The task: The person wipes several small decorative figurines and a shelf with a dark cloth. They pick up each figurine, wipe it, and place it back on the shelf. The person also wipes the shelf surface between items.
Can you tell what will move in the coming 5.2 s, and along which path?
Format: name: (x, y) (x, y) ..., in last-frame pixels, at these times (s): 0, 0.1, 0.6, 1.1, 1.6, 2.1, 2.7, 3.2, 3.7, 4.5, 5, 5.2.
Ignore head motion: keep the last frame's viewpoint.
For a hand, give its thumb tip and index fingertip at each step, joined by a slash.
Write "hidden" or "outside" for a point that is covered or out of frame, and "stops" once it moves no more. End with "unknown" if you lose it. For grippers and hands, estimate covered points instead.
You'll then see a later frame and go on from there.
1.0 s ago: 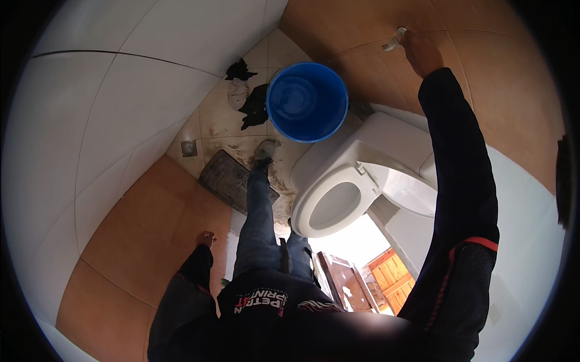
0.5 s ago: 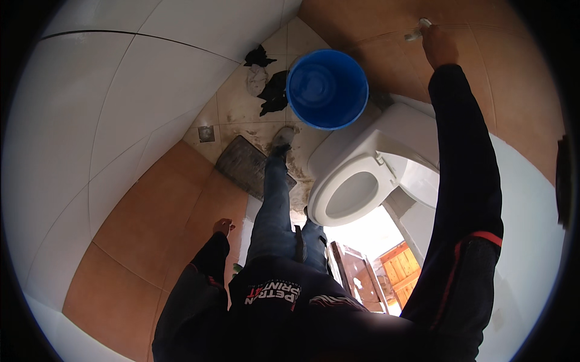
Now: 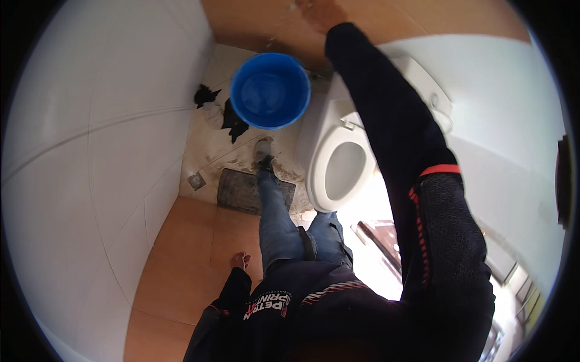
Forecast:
left hand: (242, 251)/(245, 252) (241, 248)/(244, 250) (219, 205)/(218, 206) (241, 247)/(234, 243) (267, 212)/(259, 209) (251, 209)/(247, 206) (358, 198)/(351, 196) (378, 193)/(372, 191) (420, 196)/(416, 195) (432, 174)/(429, 175) (458, 131)/(455, 131) (460, 131)/(458, 131)
right hand: (300, 4)/(309, 5) (313, 32)/(321, 37) (369, 253)/(366, 254) (363, 244)/(360, 245) (359, 251)/(355, 251) (366, 250)/(362, 250) (392, 244)/(389, 245) (400, 236)/(398, 237) (406, 232)/(403, 233) (453, 187)/(450, 188) (476, 154)/(474, 154) (479, 149)/(476, 150)

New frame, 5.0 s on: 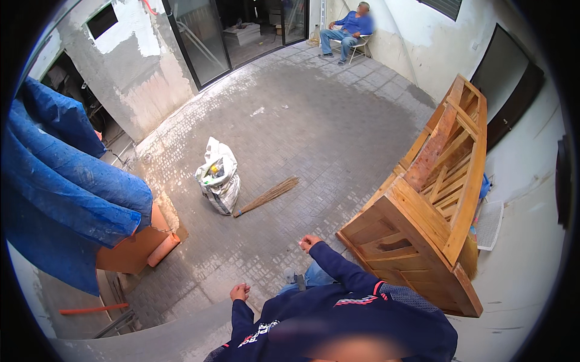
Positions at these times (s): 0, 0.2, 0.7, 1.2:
left hand: (244, 285)/(245, 285) (248, 275)/(249, 277) (259, 234)/(259, 237) (264, 182)/(263, 186)
right hand: (297, 245)/(300, 245) (293, 230)/(296, 232) (289, 157)/(291, 161) (307, 124)/(307, 128)

